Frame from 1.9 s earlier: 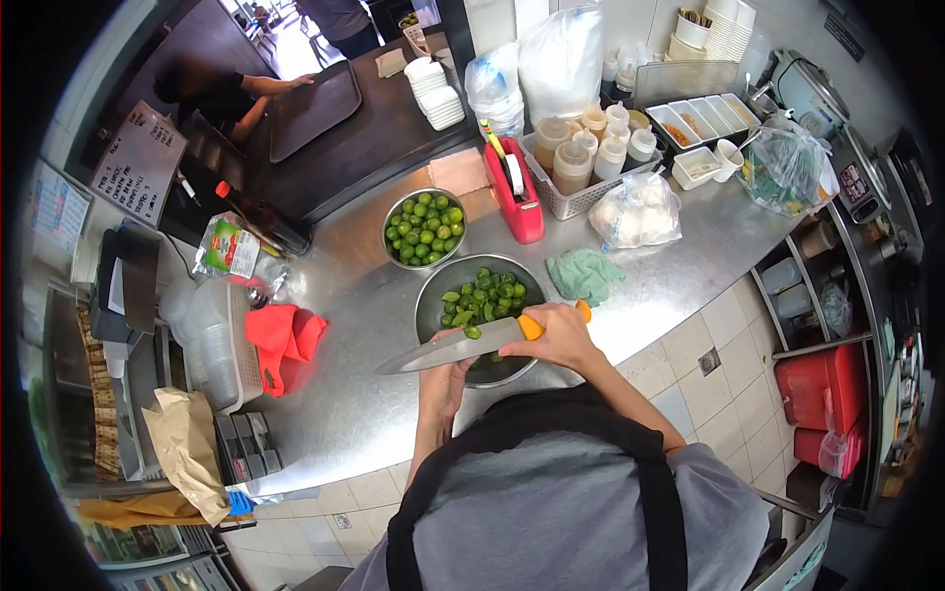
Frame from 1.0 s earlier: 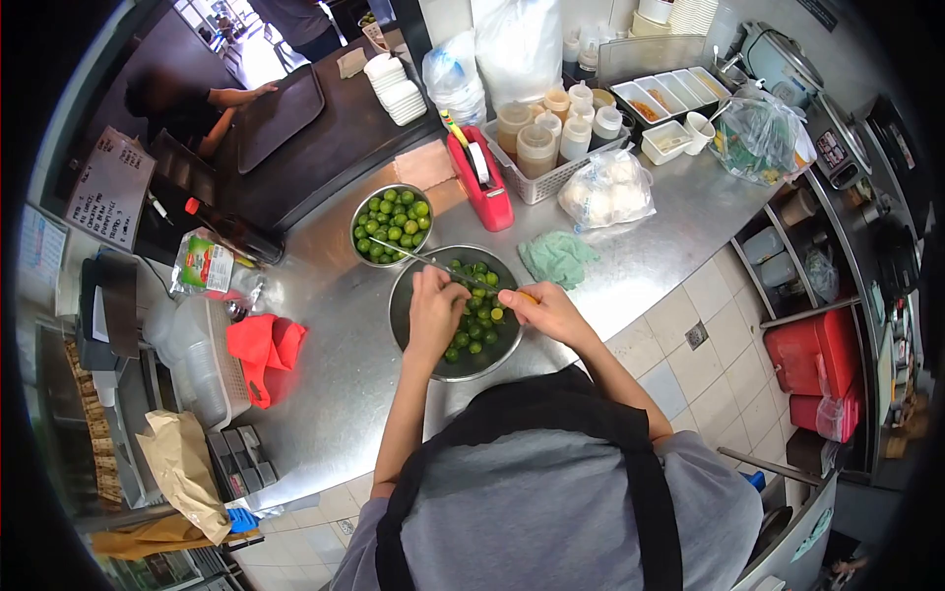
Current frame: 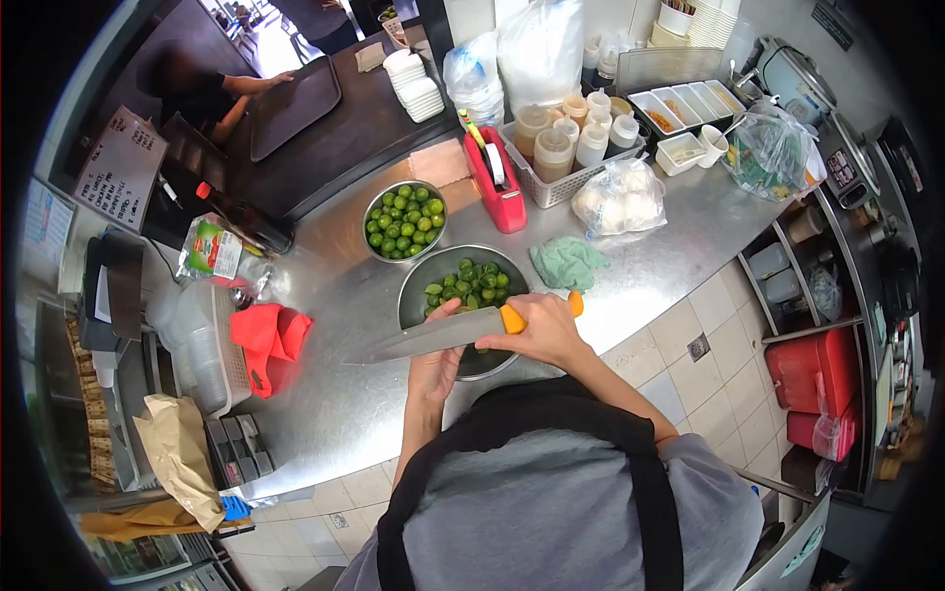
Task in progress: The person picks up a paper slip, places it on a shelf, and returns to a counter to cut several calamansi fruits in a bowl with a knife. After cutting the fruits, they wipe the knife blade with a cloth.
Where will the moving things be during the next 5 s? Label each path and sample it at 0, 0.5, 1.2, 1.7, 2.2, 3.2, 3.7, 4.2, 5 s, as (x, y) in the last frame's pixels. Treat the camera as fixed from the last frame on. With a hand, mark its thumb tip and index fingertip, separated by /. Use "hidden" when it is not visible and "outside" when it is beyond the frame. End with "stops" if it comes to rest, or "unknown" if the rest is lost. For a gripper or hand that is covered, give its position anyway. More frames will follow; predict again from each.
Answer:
large knife with orange handle: (467, 329) (462, 333) (457, 313) (463, 308) (459, 340) (469, 326) (468, 295) (461, 286) (474, 295)
green calamansi fruit: (462, 310) (459, 312) (451, 325) (463, 324) (459, 317) (451, 323) (409, 259) hidden hidden
left hand: (450, 323)/(453, 303) (455, 327)/(446, 307) (453, 323)/(442, 306) (456, 332)/(450, 321) (448, 326)/(448, 314) (431, 330)/(438, 319) (411, 267)/(405, 253) (452, 289)/(448, 282) (477, 336)/(464, 318)
right hand: (480, 347)/(521, 324) (473, 354)/(512, 329) (476, 327)/(504, 335) (480, 326)/(517, 324) (475, 360)/(513, 331) (487, 342)/(523, 320) (501, 313)/(526, 320) (501, 306)/(522, 326) (500, 320)/(523, 303)

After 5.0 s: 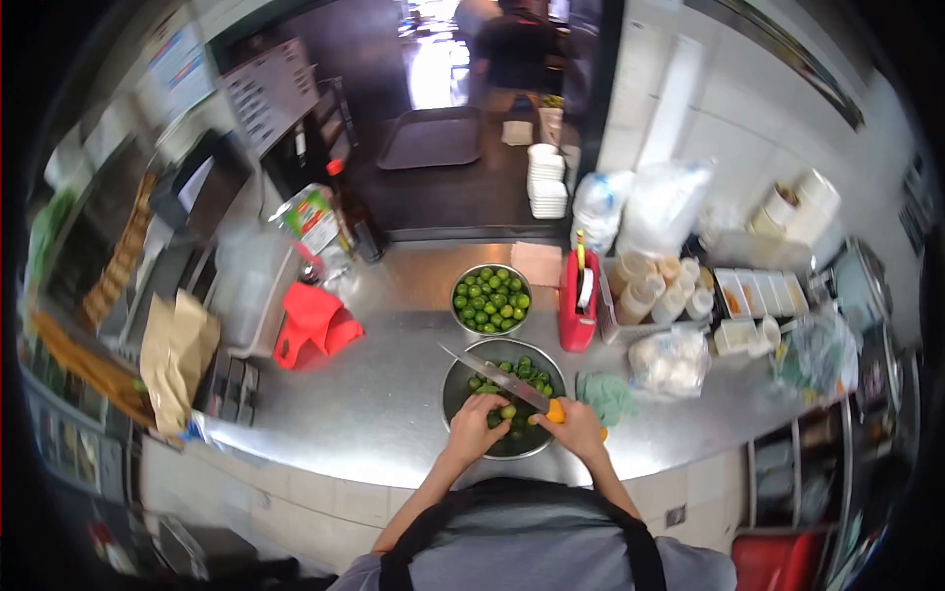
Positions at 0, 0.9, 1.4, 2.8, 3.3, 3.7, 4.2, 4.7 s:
large knife with orange handle: (521, 390) (553, 402) (544, 399) (560, 395) (534, 415) (541, 444) (547, 434) (548, 424)
green calamansi fruit: (506, 411) (562, 455) (562, 463) (549, 429) (527, 430) (528, 428) (531, 424) (534, 414)
left hand: (508, 423)/(505, 404) (567, 463)/(558, 451) (572, 469)/(558, 455) (545, 435)/(541, 423) (522, 434)/(516, 421) (520, 436)/(519, 423) (526, 432)/(523, 423) (523, 418)/(525, 411)
right hand: (533, 420)/(556, 415) (576, 435)/(582, 426) (568, 432)/(570, 426) (559, 416)/(564, 408) (566, 425)/(574, 406) (558, 458)/(582, 428) (564, 446)/(585, 417) (570, 431)/(590, 413)

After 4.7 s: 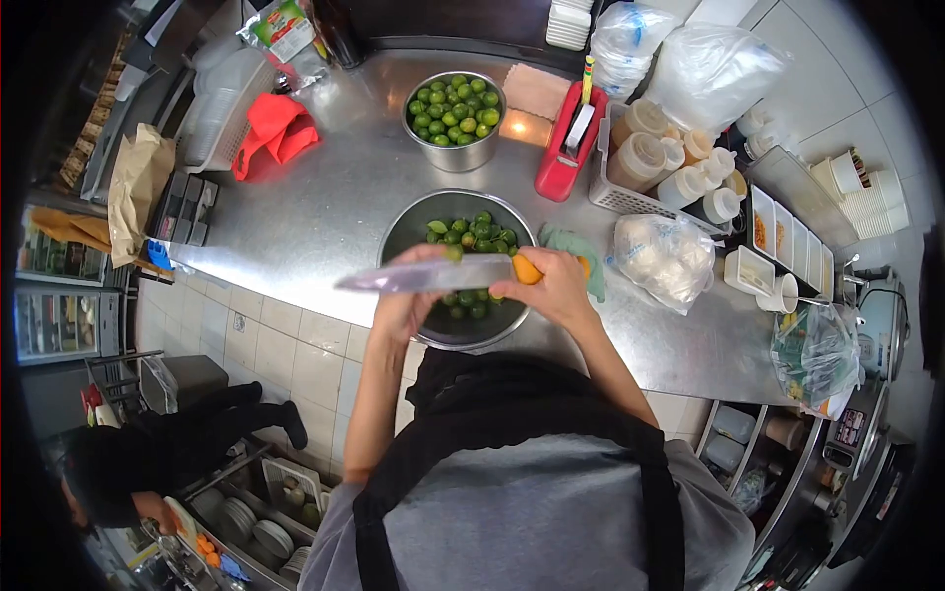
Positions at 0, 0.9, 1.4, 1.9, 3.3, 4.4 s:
large knife with orange handle: (465, 272) (486, 228) (502, 221) (445, 311) (473, 286) (457, 241)
green calamansi fruit: hidden hidden (470, 218) (450, 273) (457, 277) hidden
left hand: (432, 255)/(443, 248) (469, 237)/(464, 224) (467, 227)/(466, 215) (433, 277)/(438, 258) (441, 284)/(441, 273) (419, 294)/(417, 281)
right hand: (487, 291)/(530, 277) (513, 275)/(536, 285) (521, 268)/(543, 281) (473, 334)/(509, 304) (495, 306)/(539, 285) (501, 272)/(515, 297)

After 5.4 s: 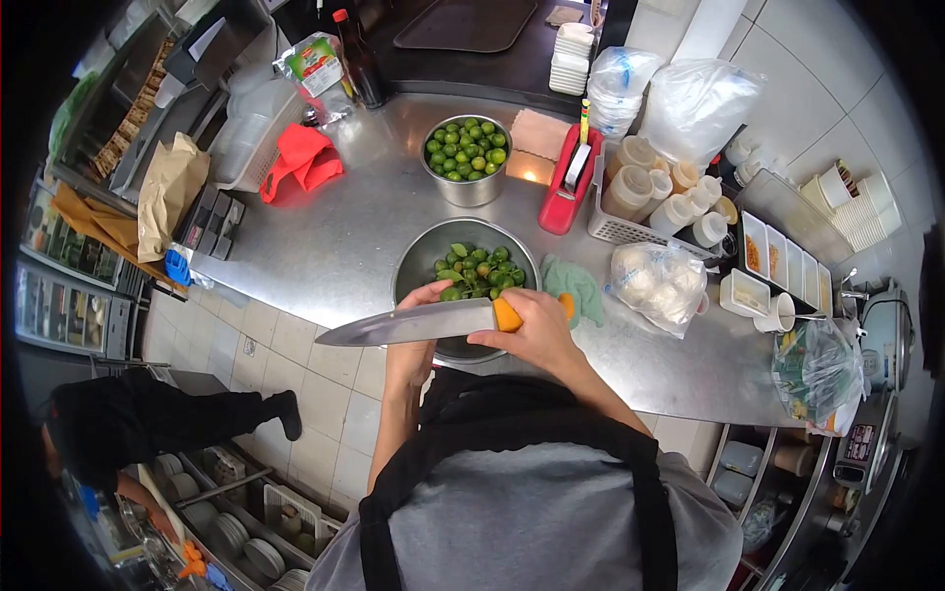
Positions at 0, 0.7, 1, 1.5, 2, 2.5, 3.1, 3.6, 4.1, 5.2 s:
large knife with orange handle: (449, 318) (447, 313) (464, 276) (455, 318) (466, 315) (475, 302) (486, 258) (462, 270) (462, 299) (460, 281)
green calamansi fruit: (450, 294) (452, 294) (455, 298) (456, 295) (454, 298) (460, 286) (475, 151) hidden hidden hidden
left hand: (448, 309)/(445, 284) (451, 313)/(440, 289) (456, 309)/(443, 290) (443, 302)/(446, 290) (444, 305)/(449, 292) (442, 291)/(449, 281) (474, 158)/(472, 146) (444, 318)/(441, 306) (448, 313)/(444, 290) (458, 310)/(446, 292)
right hand: (471, 342)/(508, 314) (470, 337)/(506, 319) (484, 311)/(492, 341) (473, 339)/(516, 315) (485, 339)/(517, 305) (493, 321)/(530, 307) (513, 287)/(531, 308) (496, 296)/(523, 315) (481, 321)/(522, 316) (483, 314)/(494, 342)

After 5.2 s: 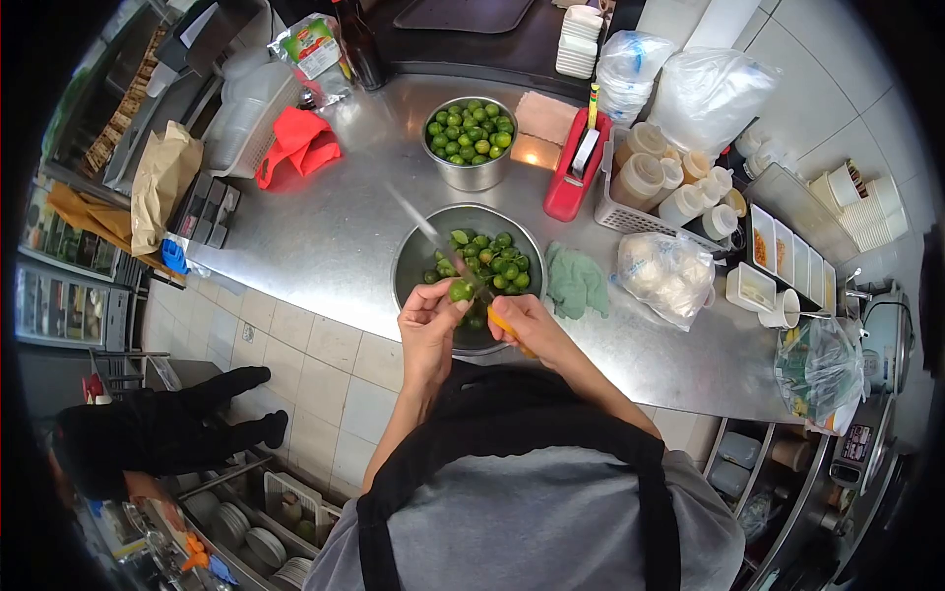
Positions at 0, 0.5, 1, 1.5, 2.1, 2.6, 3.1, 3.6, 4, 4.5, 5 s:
large knife with orange handle: (464, 272) (454, 319) (467, 303) (475, 262) (466, 263) (473, 284) (458, 313) (445, 315) (462, 270) (447, 320) (454, 320)
green calamansi fruit: (461, 291) (454, 291) (457, 289) (440, 159) hidden hidden hidden hidden hidden hidden hidden
left hand: (462, 302)/(449, 283) (445, 298)/(439, 283) (446, 298)/(443, 285) (443, 168)/(433, 156) (455, 314)/(451, 301) (449, 307)/(453, 297) (439, 299)/(446, 282) (444, 308)/(436, 284) (457, 307)/(443, 291) (441, 297)/(444, 287) (449, 302)/(447, 291)
right hand: (487, 307)/(499, 335) (479, 338)/(515, 309) (487, 324)/(529, 301) (510, 292)/(530, 305) (504, 288)/(529, 306) (496, 308)/(536, 304) (475, 339)/(521, 309) (467, 341)/(510, 316) (486, 300)/(490, 338) (469, 344)/(511, 312) (478, 337)/(511, 300)

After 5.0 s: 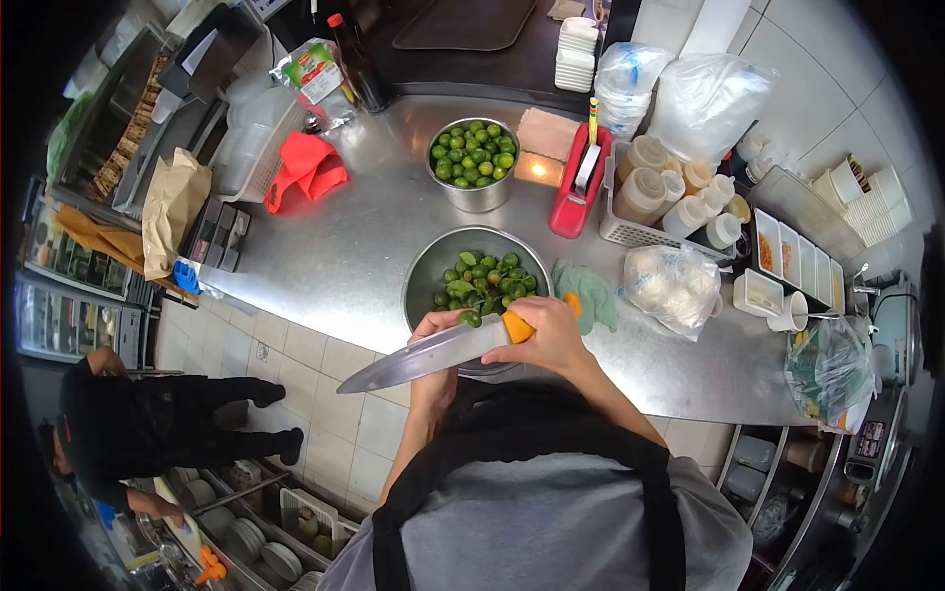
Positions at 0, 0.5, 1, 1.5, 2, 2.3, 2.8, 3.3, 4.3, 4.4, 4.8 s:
large knife with orange handle: (464, 343) (469, 314) (488, 278) (478, 289) (486, 280) (471, 283) (471, 278) (468, 296) (458, 339) (458, 340) (448, 326)
green calamansi fruit: (468, 318) (470, 217) hidden hidden hidden hidden hidden hidden hidden hidden hidden
green calamansi fruit: hidden hidden hidden hidden hidden (496, 315) (486, 317) (468, 317) (468, 311) stops
left hand: (458, 326)/(456, 315) (469, 225)/(462, 214) (473, 189)/(472, 172) (504, 335)/(504, 323) (503, 336)/(499, 312) (496, 336)/(486, 311) (485, 329)/(477, 307) (465, 327)/(463, 307) (451, 317)/(463, 301) (452, 323)/(463, 307) (463, 327)/(451, 306)
right hand: (487, 358)/(518, 321) (499, 336)/(534, 329) (519, 311)/(535, 325) (514, 313)/(535, 328) (518, 308)/(539, 322) (492, 326)/(519, 317) (494, 326)/(512, 318) (505, 323)/(521, 315) (477, 365)/(515, 330) (477, 368)/(515, 331) (475, 353)/(502, 337)

